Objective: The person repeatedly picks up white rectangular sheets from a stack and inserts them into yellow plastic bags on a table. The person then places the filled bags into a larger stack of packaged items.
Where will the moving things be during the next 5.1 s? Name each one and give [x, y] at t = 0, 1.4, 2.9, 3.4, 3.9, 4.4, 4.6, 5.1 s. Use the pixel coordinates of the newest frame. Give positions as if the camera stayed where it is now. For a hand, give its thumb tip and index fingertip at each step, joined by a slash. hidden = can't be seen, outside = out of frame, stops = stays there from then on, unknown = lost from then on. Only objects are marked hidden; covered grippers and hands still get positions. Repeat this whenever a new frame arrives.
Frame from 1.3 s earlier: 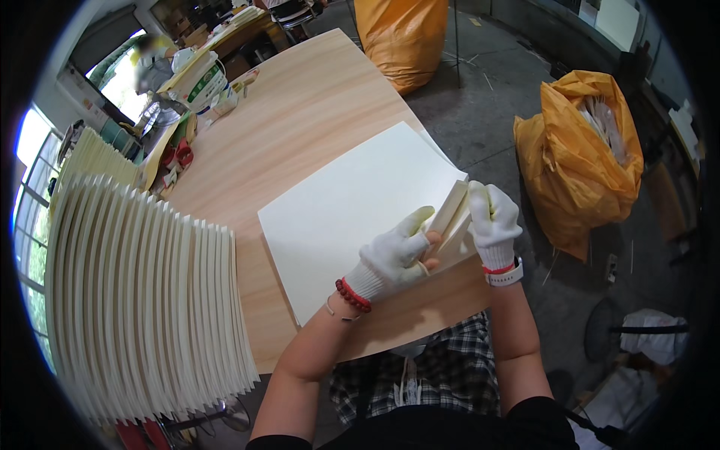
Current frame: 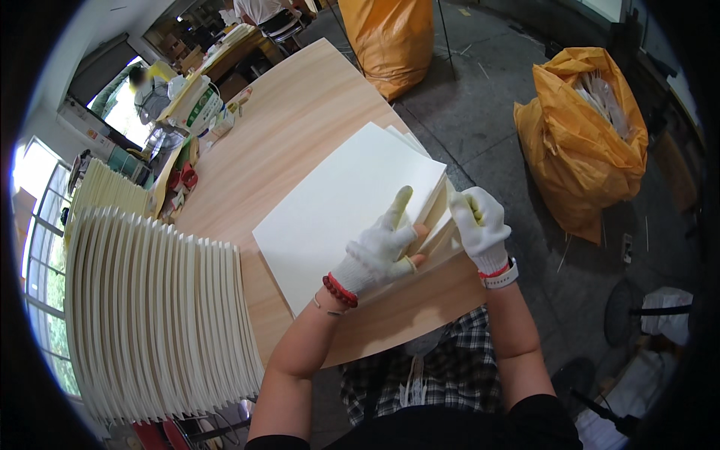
bundle of white sheets: [347, 209] [353, 208] [350, 211] [348, 212] [345, 226] [132, 293] [51, 332] [49, 324]
left hand: [416, 255]/[422, 229] [413, 261]/[433, 229] [420, 262]/[413, 215] [394, 252]/[380, 215] [290, 296]/[292, 271] [122, 383]/[133, 371] unknown
right hand: [453, 199]/[459, 210] [456, 201]/[462, 213] [441, 145]/[434, 177] [426, 176]/[425, 176] [443, 175]/[434, 167] [437, 149]/[439, 166] [434, 152]/[436, 167] [434, 154]/[435, 164]

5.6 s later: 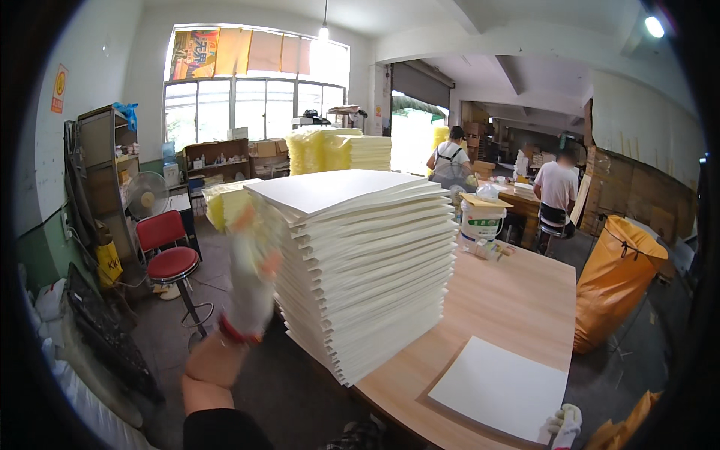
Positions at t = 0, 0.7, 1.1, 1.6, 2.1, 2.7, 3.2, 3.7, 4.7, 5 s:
bundle of white sheets: [501, 388] [508, 400] [513, 396] [521, 389] stops
left hand: [272, 257]/[267, 220] [440, 391]/[433, 384] [499, 438]/[508, 434] [511, 433]/[511, 429] [514, 433]/[529, 419] [509, 432]/[527, 426] [510, 436]/[527, 426] stops
right hand: [571, 404]/[566, 404] [546, 448]/[547, 448] outside [554, 417]/[554, 419] [559, 419]/[559, 420] [565, 415]/[558, 426] [564, 418]/[558, 426] [566, 416]/[557, 426] [556, 426]/[562, 418] [554, 429]/[562, 419]

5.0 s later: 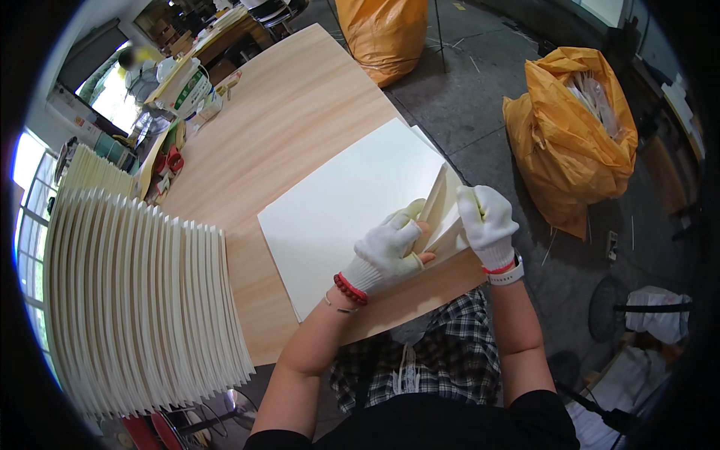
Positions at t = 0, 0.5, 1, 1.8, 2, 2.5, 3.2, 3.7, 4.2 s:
left hand: [428, 257]/[424, 228] [424, 252]/[434, 226] [420, 250]/[434, 224] [420, 255]/[441, 224] [421, 253]/[437, 230] [421, 252]/[438, 229] [411, 238]/[426, 219] [428, 249]/[424, 221] [424, 245]/[426, 219]
right hand: [462, 207]/[458, 190] [459, 202]/[457, 192] [460, 205]/[457, 199] [459, 206]/[459, 205] [463, 200]/[466, 208] [462, 201]/[469, 213] [457, 205]/[469, 219] [454, 196]/[466, 210] [452, 201]/[465, 212]

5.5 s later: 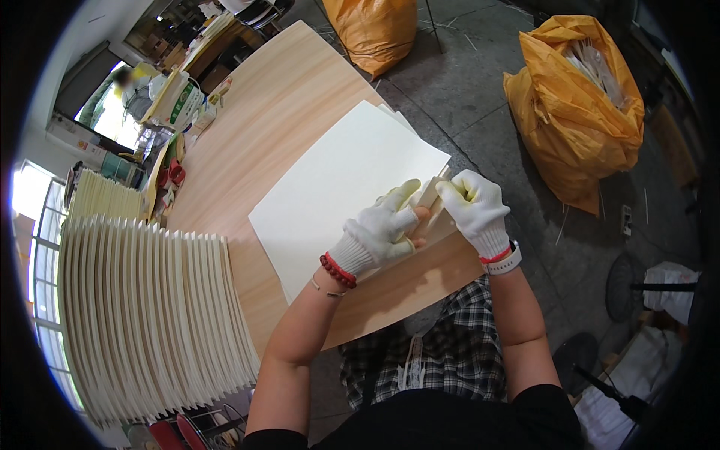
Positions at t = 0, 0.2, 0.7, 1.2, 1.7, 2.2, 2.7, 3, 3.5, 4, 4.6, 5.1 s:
bundle of white sheets: [344, 196] [344, 196] [339, 197] [339, 197] [342, 197] [339, 198] [333, 205] [323, 212] [308, 217] [313, 213] [67, 370] hidden
left hand: [415, 242]/[424, 216] [414, 242]/[423, 215] [405, 237]/[433, 205] [411, 232]/[428, 210] [420, 241]/[427, 214] [417, 239]/[432, 208] [407, 293]/[408, 273] [407, 215]/[386, 177] [368, 336]/[388, 303] [288, 249]/[297, 234] [111, 426]/[93, 383] unknown
right hand: [443, 185]/[456, 201] [443, 187]/[457, 201] [471, 198]/[480, 209] [453, 204]/[450, 195] [446, 189]/[458, 201] [473, 192]/[473, 189] [416, 236]/[414, 235] [414, 234]/[408, 225] [411, 227]/[404, 229] [436, 193]/[434, 185] [230, 71]/[215, 62] [50, 235]/[51, 235]

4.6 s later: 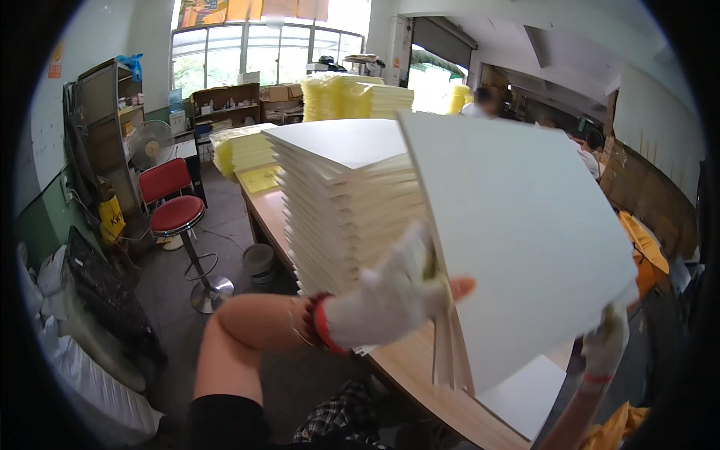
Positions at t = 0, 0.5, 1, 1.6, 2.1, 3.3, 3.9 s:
bundle of white sheets: [520, 242] [375, 121] [361, 135] stops
bundle of white sheets: [524, 396] [524, 396] [524, 396] [512, 381] [523, 381] [528, 378] [528, 377]
left hand: [469, 283]/[454, 238] [306, 107]/[311, 119] [278, 295]/[297, 257] [440, 386]/[448, 362] [506, 418]/[511, 414] [506, 416]/[520, 409] [505, 413]/[518, 411]
right hand: [606, 314]/[603, 298] [466, 132]/[465, 134] [524, 247]/[513, 248] [536, 435]/[541, 433] [543, 430]/[538, 438] [560, 404]/[549, 416] [560, 404]/[549, 417]

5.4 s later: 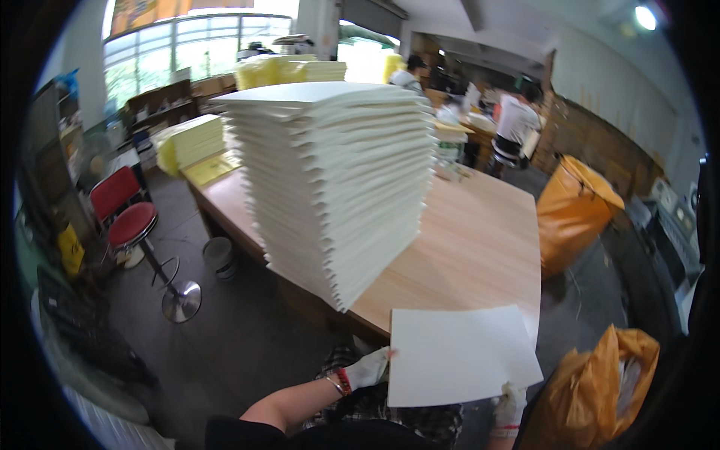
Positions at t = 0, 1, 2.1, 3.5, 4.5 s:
bundle of white sheets: [461, 355] [325, 109] [360, 186] hidden hidden
tall stack of staggered white sheets: [338, 191] [338, 191] [356, 217] [312, 168] [262, 157]
left hand: [394, 350]/[405, 348] [237, 106]/[254, 102] [281, 286]/[290, 288] [244, 254]/[248, 262] [166, 223]/[166, 217]
right hand: [510, 383]/[516, 371] [397, 67]/[396, 65] [319, 226]/[326, 225] [286, 196]/[297, 195] [237, 177]/[246, 176]

